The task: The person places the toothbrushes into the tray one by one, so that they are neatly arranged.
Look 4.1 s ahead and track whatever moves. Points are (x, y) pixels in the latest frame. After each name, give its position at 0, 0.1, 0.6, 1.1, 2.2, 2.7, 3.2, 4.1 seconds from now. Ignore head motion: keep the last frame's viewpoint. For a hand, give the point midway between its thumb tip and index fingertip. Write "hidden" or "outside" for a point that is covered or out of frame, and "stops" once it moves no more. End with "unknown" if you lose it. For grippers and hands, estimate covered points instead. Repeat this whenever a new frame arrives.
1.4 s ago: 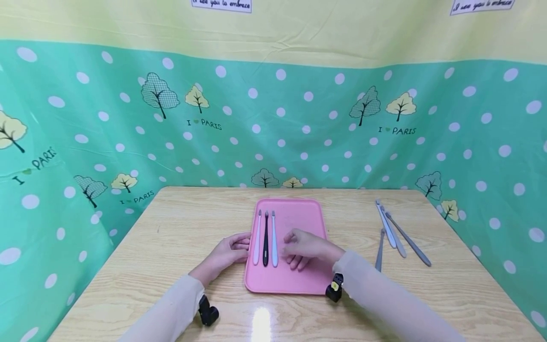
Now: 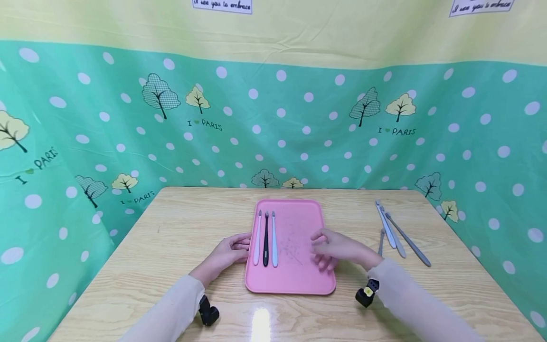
dark gray toothbrush: (380, 250) (380, 250) (380, 250) (380, 250) (380, 250) (379, 258) (376, 257) (368, 257)
right hand: (310, 246) (314, 246) (334, 249) (361, 253) (381, 268) (379, 270) (377, 271) (373, 272)

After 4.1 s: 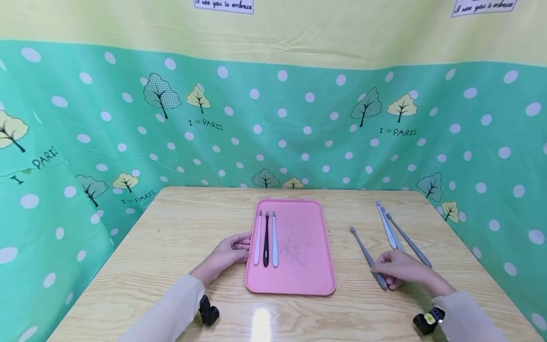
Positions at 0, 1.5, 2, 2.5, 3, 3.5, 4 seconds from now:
dark gray toothbrush: (369, 258) (331, 240) (316, 236) (300, 236) (291, 238) (287, 239) (284, 239)
right hand: (374, 273) (332, 254) (314, 251) (298, 250) (288, 253) (284, 253) (282, 252)

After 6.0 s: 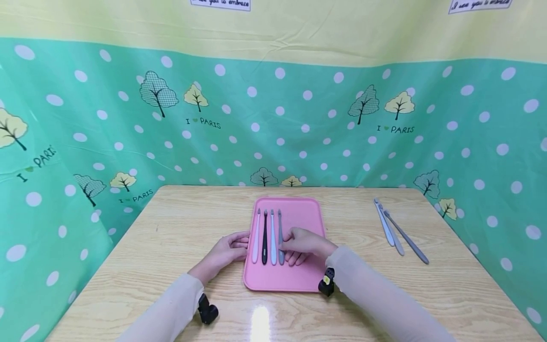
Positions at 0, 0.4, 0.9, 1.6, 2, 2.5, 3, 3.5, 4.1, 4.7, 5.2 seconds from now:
right hand: (278, 248) (279, 248) (284, 248) (296, 244) (306, 244) (320, 244) (335, 244) (351, 241) (371, 234) (383, 228) (387, 231)

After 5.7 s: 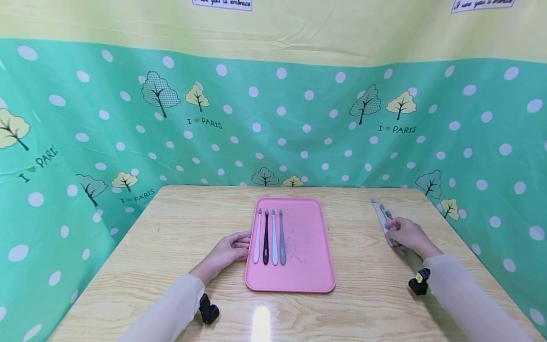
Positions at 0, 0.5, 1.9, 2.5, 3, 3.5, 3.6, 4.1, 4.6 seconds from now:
light blue toothbrush: (383, 223) (376, 223) (373, 225) (367, 224) (357, 225) (349, 226) (347, 226) (338, 228) (322, 231)
right hand: (386, 232) (382, 234) (377, 238) (371, 239) (361, 241) (352, 242) (350, 242) (340, 244) (323, 248)

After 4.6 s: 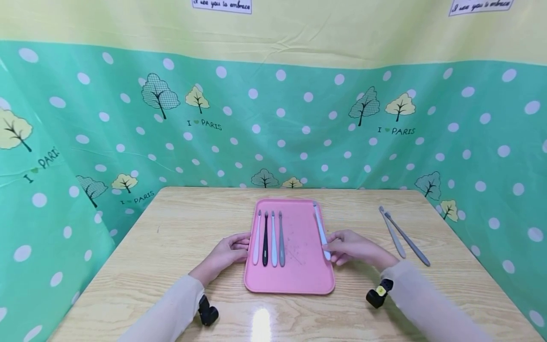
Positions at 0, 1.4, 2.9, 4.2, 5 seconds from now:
light blue toothbrush: (321, 232) (296, 234) (290, 239) stops
right hand: (322, 249) (295, 253) (288, 255) stops

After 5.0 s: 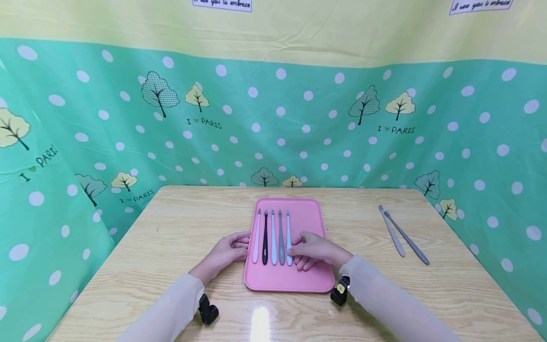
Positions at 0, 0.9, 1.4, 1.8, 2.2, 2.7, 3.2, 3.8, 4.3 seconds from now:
right hand: (287, 252) (302, 246) (320, 244) (335, 245) (349, 245) (369, 239) (384, 235) (396, 236) (397, 240)

